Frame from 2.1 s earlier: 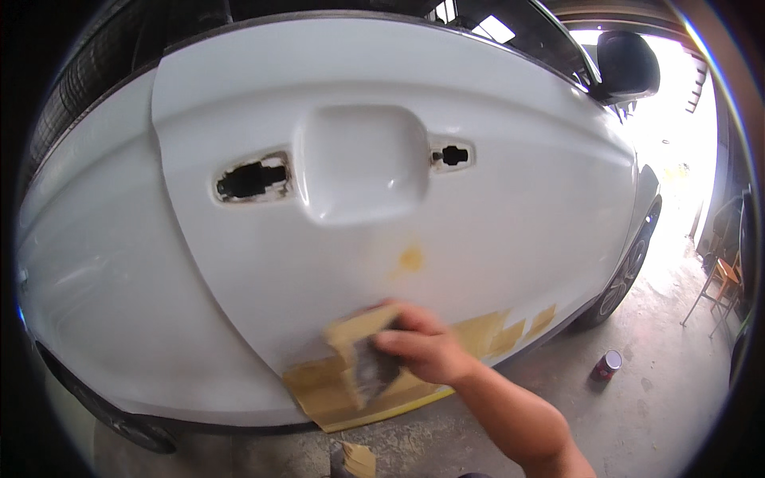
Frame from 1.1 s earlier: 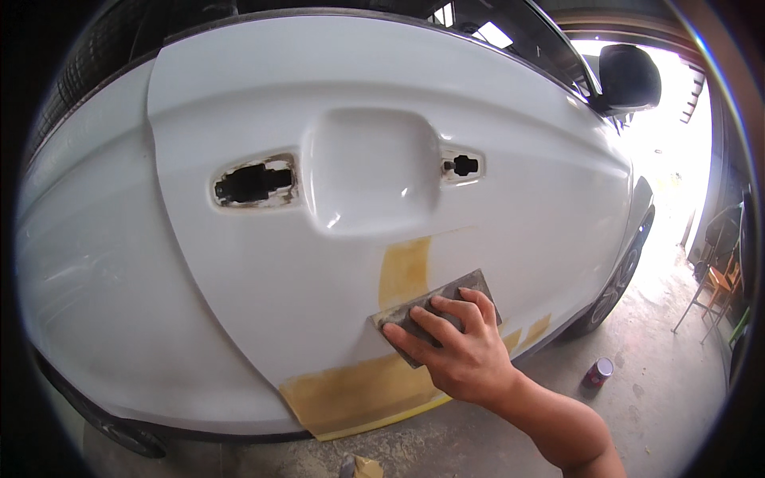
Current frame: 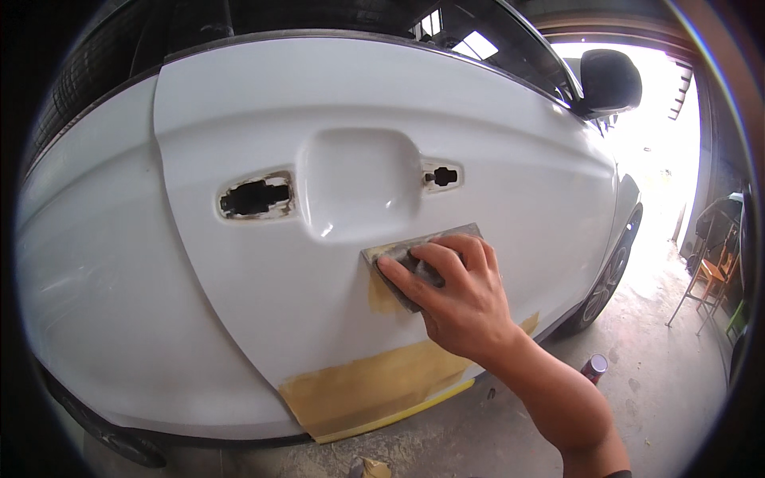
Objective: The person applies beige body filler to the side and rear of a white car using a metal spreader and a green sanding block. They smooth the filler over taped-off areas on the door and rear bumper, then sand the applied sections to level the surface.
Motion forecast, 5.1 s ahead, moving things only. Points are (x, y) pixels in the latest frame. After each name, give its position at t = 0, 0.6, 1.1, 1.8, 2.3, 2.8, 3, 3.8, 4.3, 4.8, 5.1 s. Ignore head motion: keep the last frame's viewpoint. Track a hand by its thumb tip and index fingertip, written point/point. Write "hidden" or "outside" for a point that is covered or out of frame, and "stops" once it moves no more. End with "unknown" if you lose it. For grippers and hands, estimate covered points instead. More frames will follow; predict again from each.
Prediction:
metal spreader blade: (418, 262) (463, 308) (614, 230) (577, 188) (574, 194) (577, 208) (581, 193) (570, 219) (616, 258) (633, 338) hidden
left hand: outside outside/(366, 476) outside/(398, 472) (456, 452)/(437, 449) (446, 446)/(422, 435) (446, 446)/(424, 433) (451, 443)/(424, 432) (456, 443)/(435, 434) (453, 456)/(441, 442) outside/(486, 449) unknown
right hand: (429, 295)/(388, 266) (487, 324)/(463, 303) (621, 254)/(619, 234) (581, 206)/(572, 189) (577, 213)/(568, 196) (583, 227)/(573, 210) (582, 211)/(575, 191) (575, 238)/(563, 223) (618, 269)/(622, 247) (649, 335)/(633, 323) unknown

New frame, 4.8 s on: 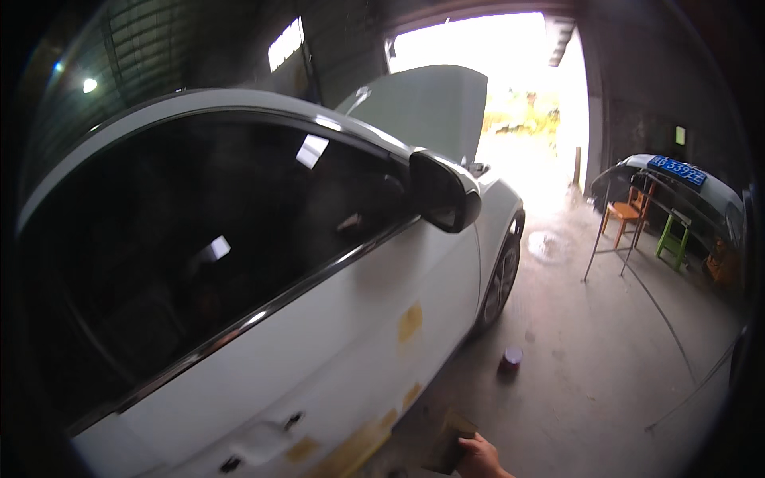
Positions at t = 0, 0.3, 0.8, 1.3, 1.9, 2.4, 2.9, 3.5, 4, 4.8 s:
metal spreader blade: (449, 442) outside hidden hidden hidden hidden hidden hidden hidden hidden
right hand: (461, 441)/(453, 428) outside/(453, 474) unknown

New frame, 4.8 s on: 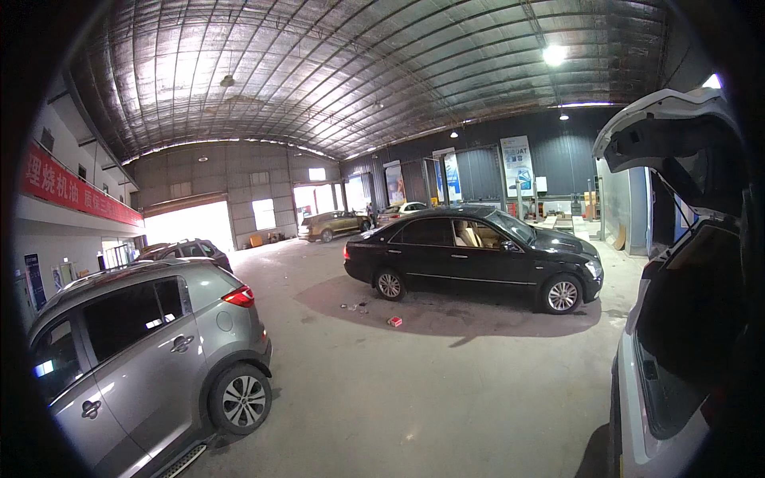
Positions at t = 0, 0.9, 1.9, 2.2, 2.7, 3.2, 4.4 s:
metal spreader blade: hidden hidden hidden hidden (557, 471) outside (638, 454)
metal plate with beige filler: hidden hidden (390, 424) (420, 413) outside (534, 460) (643, 413)
left hand: outside (447, 465)/(458, 458) (378, 413)/(381, 411) (399, 424)/(404, 422) (458, 474)/(464, 474) (527, 456)/(529, 458) (635, 419)/(637, 421)
right hand: outside outside (374, 401)/(372, 392) (415, 405)/(415, 396) (568, 477)/(574, 469) outside (610, 459)/(616, 459)

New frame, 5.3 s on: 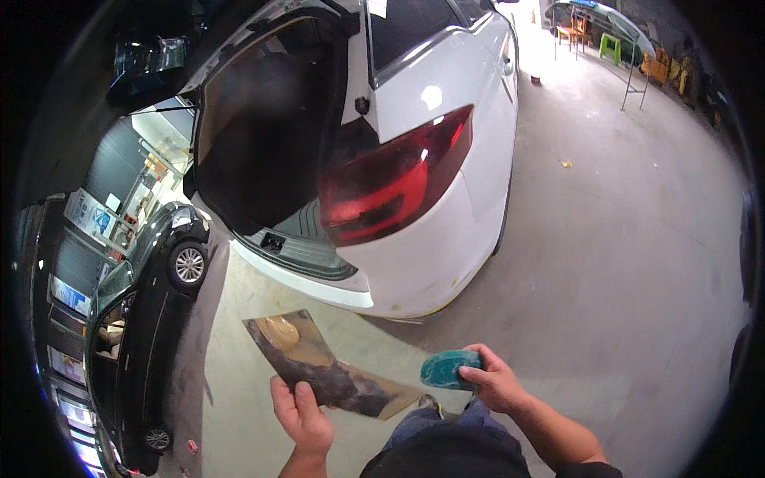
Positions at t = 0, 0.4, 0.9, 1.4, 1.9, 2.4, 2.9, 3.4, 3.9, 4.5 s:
metal spreader blade: (378, 394) (384, 421) (314, 443) (284, 449) (276, 441) (321, 413) (342, 377) (325, 350) (317, 344) (323, 349)
metal plate with beige filler: (296, 354) (327, 373) (304, 379) (284, 391) (282, 390) (332, 349) (338, 323) (324, 309) stops
green flexible spreader block: (452, 369) (452, 363) (343, 398) (296, 394) (294, 392) (383, 357) (449, 329) (434, 314) (419, 299) hidden
left hand: (301, 388)/(304, 375) (317, 394)/(320, 385) (287, 395)/(289, 384) (268, 404)/(272, 393) (271, 407)/(270, 395) (308, 351)/(321, 345) (322, 325)/(332, 317) (311, 311)/(319, 303) stops
right hand: (457, 371)/(456, 357) (480, 374)/(469, 377) (355, 413)/(324, 409) (309, 419)/(274, 400) (304, 415)/(275, 395) (387, 360)/(383, 341) (449, 325)/(451, 319) (437, 293)/(437, 279) (411, 304)/(414, 291) (435, 293)/(437, 279)

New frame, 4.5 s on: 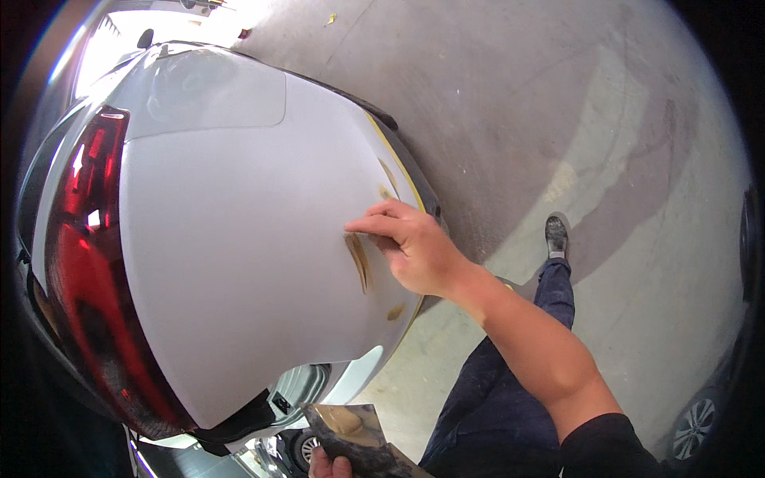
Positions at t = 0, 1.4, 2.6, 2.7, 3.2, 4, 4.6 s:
metal spreader blade: (406, 465) (411, 463) (411, 458) (410, 458) (423, 458) (462, 450) (449, 448)
metal plate with beige filler: (351, 440) (357, 438) (355, 435) (354, 434) (361, 442) (382, 428) (379, 426)
green flexible spreader block: hidden (381, 248) (380, 272) (384, 295) (440, 293) (423, 269) (364, 245)
left hand: (337, 455)/(340, 439) (346, 453)/(345, 438) (343, 448)/(343, 432) (342, 447)/(342, 428) (350, 450)/(351, 428) (381, 443)/(367, 415) (376, 434)/(360, 408)
right hand: (384, 243)/(353, 231) (381, 273)/(351, 257) (390, 289)/(360, 269) (392, 321)/(363, 300) (447, 298)/(433, 275) (418, 274)/(411, 264) (381, 247)/(360, 228)

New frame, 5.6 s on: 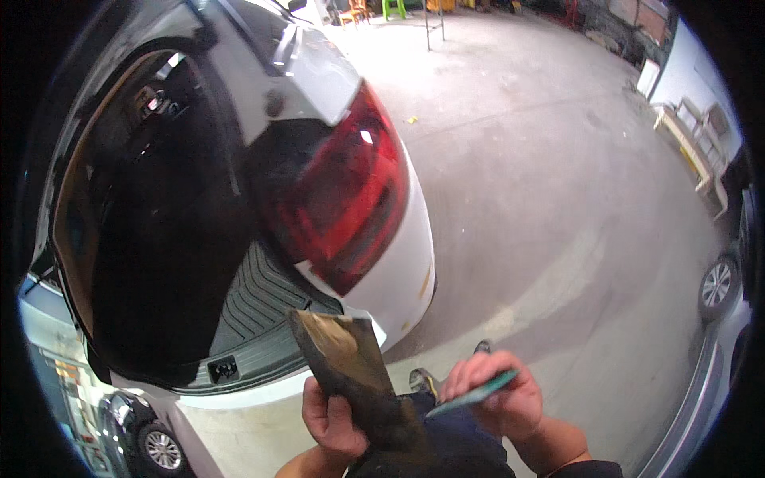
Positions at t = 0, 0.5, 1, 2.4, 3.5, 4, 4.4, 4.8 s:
metal spreader blade: (410, 430) (368, 458) (352, 445) (363, 441) hidden hidden (353, 373) (360, 375)
metal plate with beige filler: (348, 368) (287, 377) (267, 376) (341, 389) (399, 388) (404, 368) (322, 353) (332, 356)
green flexible spreader block: (472, 393) (425, 452) (417, 465) (486, 360) (422, 377) (416, 363) (437, 316) (407, 343)
left hand: (334, 401)/(335, 371) (274, 407)/(273, 382) (272, 411)/(264, 378) (322, 409)/(324, 392) (387, 401)/(384, 401) (398, 386)/(394, 375) (320, 372)/(316, 361) (329, 373)/(323, 362)
right hand: (482, 402)/(476, 381) (432, 453)/(422, 443) (424, 453)/(407, 450) (487, 374)/(479, 358) (425, 389)/(414, 389) (419, 372)/(415, 372) (445, 316)/(440, 305) (413, 345)/(401, 343)

